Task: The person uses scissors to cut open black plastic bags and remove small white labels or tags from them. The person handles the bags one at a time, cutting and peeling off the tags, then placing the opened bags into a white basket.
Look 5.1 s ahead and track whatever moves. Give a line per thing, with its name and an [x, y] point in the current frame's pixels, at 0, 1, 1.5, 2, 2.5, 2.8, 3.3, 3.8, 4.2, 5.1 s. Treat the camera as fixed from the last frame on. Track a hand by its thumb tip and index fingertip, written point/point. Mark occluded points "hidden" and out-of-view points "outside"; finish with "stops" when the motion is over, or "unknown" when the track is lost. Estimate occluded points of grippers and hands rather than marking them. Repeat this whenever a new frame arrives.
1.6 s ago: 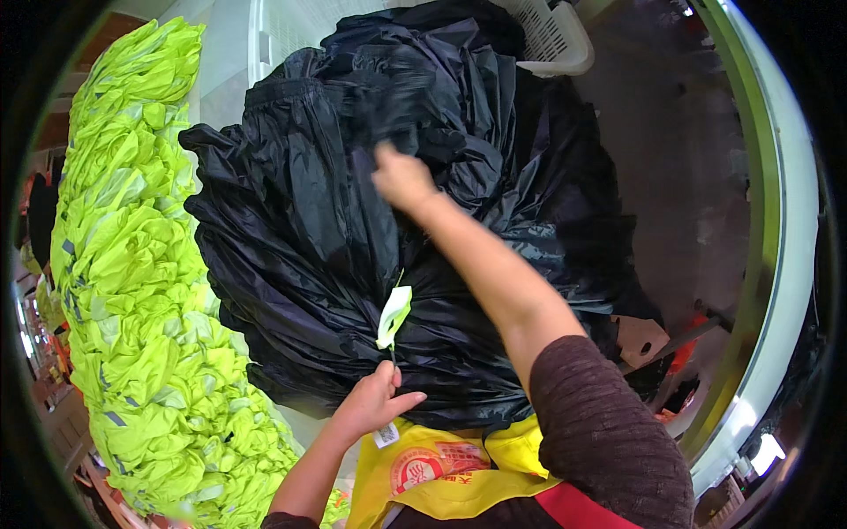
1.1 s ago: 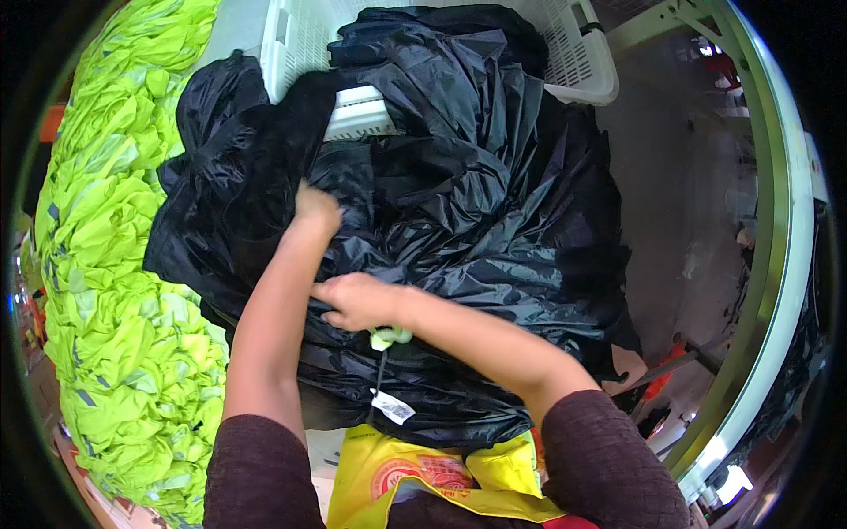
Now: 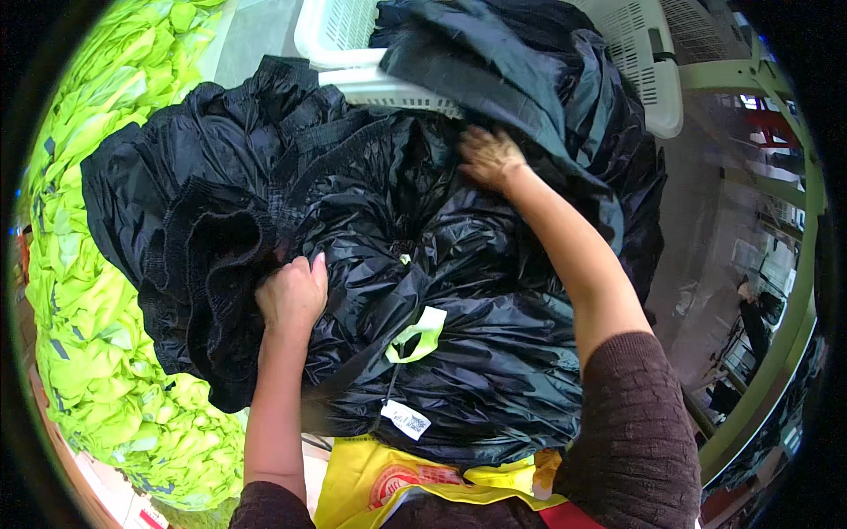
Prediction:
bundle of black garments tied with a green strip: [404, 311] [398, 339] [402, 342] [396, 353] [418, 380] [395, 374] [423, 381] [433, 384] [420, 375] [376, 345]
left hand: [317, 256]/[302, 277] [316, 286]/[307, 279] [393, 231]/[380, 221] [350, 299]/[333, 313] [354, 351]/[347, 364] [360, 359]/[352, 367] [356, 364]/[352, 358] [340, 391]/[345, 382] [343, 395]/[345, 382] [344, 470]/[350, 467]
right hand: [465, 165]/[467, 147] [418, 216]/[417, 205] [396, 299]/[395, 287] [565, 294]/[571, 286] [639, 358]/[626, 357] [629, 173]/[630, 190] [498, 264]/[496, 263] [609, 312]/[603, 304] [532, 250]/[544, 252] [539, 280]/[541, 269]

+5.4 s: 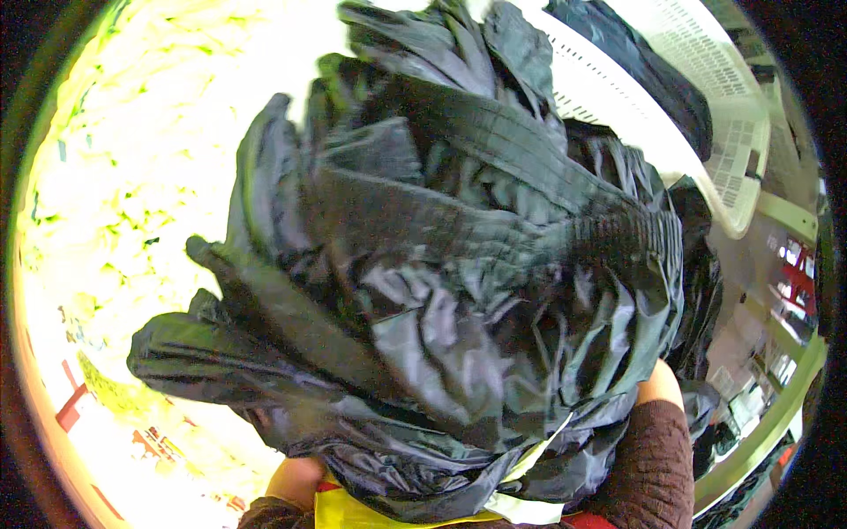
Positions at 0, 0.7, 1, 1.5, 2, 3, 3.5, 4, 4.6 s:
bundle of black garments tied with a green strip: [450, 291] [741, 457] [801, 314] [460, 200] [486, 233] [486, 233] [486, 233] [486, 233] [538, 297]
left hand: [324, 400]/[331, 398] [548, 390]/[553, 375] [637, 408]/[638, 394] [377, 245]/[385, 243] [405, 393]/[402, 378] [443, 403]/[434, 401] [458, 348]/[448, 326] [513, 403]/[514, 399] outside

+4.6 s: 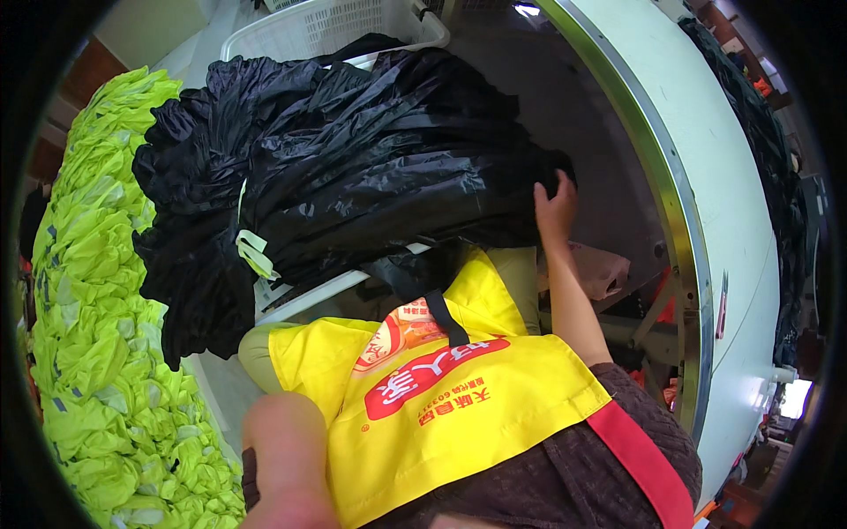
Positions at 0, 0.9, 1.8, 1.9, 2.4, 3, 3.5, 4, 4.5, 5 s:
bundle of black garments tied with a green strip: [337, 179] [352, 194] [336, 200] stops
small thread snips (scissors): [723, 307] [723, 307] [554, 226] [551, 222] [469, 281] [442, 279] [460, 319] [461, 291] [450, 331] hidden
right hand: [539, 183]/[558, 173] [722, 306]/[738, 294] [529, 227]/[530, 226] [524, 225]/[526, 223] [466, 299]/[464, 273] [435, 292]/[442, 289] [439, 323]/[432, 305] [444, 310]/[437, 289] [433, 340]/[420, 320] [517, 211]/[524, 203]

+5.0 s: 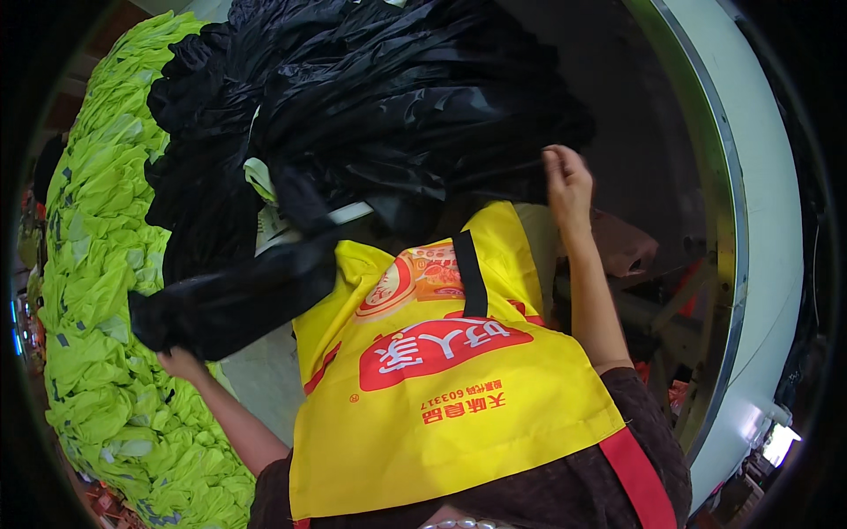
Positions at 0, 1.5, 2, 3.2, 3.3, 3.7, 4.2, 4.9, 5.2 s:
small thread snips (scissors): hidden [446, 182] [551, 176] [536, 190] [529, 220] [478, 235] [450, 242] [559, 128] [574, 101]
left hand: [176, 344]/[171, 338] [413, 217]/[433, 210] [335, 203]/[341, 193] [396, 240]/[418, 240] [401, 240]/[423, 239] [410, 254]/[425, 249] [387, 245]/[404, 249] [204, 382]/[204, 380] [245, 269]/[239, 262]
right hand: [546, 158]/[555, 152] [420, 211]/[436, 183] [532, 173]/[537, 193] [489, 201]/[489, 181] [473, 227]/[473, 198] [430, 235]/[434, 229] [408, 258]/[407, 236] [545, 125]/[549, 142] [549, 94]/[558, 104]

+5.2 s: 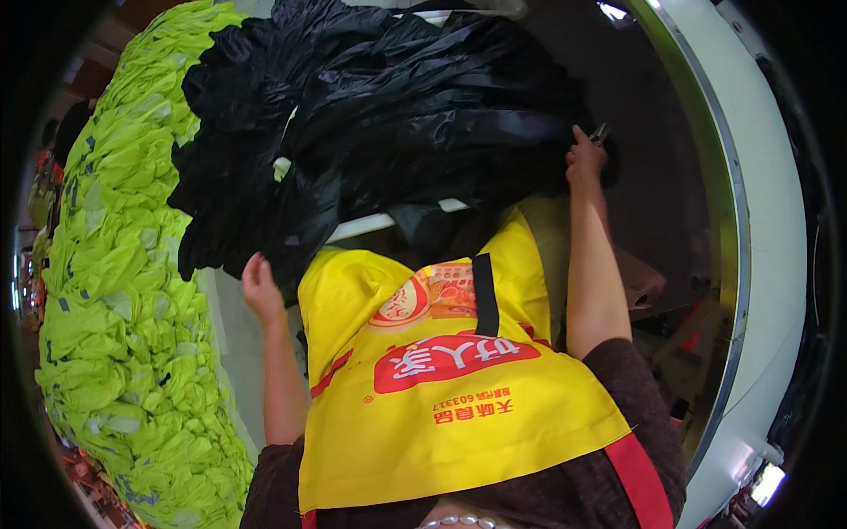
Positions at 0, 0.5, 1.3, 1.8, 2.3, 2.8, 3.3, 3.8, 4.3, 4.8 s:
small thread snips (scissors): [597, 136] [475, 263] [511, 224] [594, 260] [662, 295] [530, 306] [534, 308] [533, 261] [534, 273] [508, 304]
left hand: [262, 265]/[258, 257] [447, 207]/[452, 154] [383, 241]/[407, 209] [400, 248]/[402, 250] [478, 312]/[476, 303] [421, 273]/[429, 223] [407, 290]/[423, 261] [462, 277]/[473, 278] [478, 269]/[485, 278] [473, 262]/[482, 271]
right hand: [574, 127]/[582, 138] [479, 259]/[469, 248] [479, 238]/[476, 237] [558, 258]/[559, 248] [611, 289]/[624, 265] [511, 298]/[513, 286] [510, 294]/[504, 285] [511, 274]/[501, 279] [501, 282]/[497, 269] [500, 278]/[497, 268]

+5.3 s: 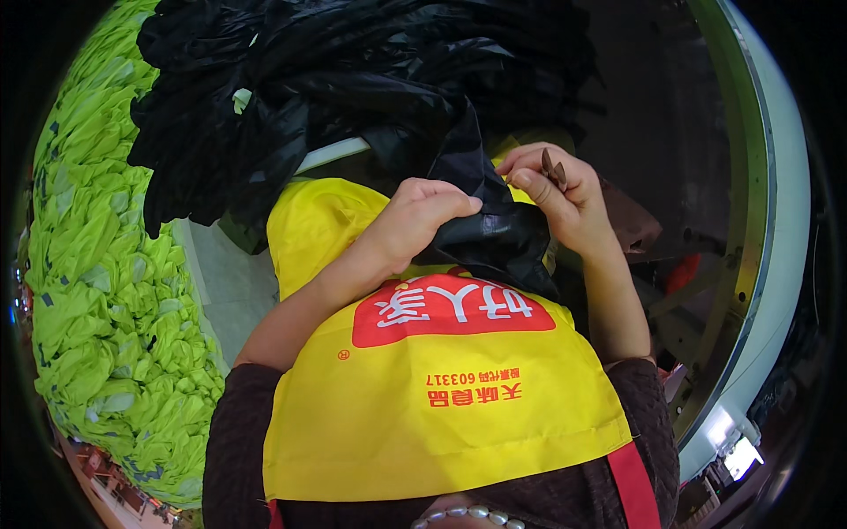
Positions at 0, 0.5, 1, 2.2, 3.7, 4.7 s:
small thread snips (scissors): [553, 172] [527, 165] [508, 210] [538, 178] [425, 148] [536, 155]
left hand: [474, 202]/[480, 214] [481, 208]/[499, 208] [481, 196]/[490, 199] [466, 182]/[481, 187] [223, 236]/[223, 227] [346, 113]/[363, 106]
right hand: [512, 180]/[508, 175] [498, 175]/[498, 173] [524, 226]/[527, 211] [529, 201]/[533, 196] [421, 154]/[422, 156] [496, 185]/[476, 113]

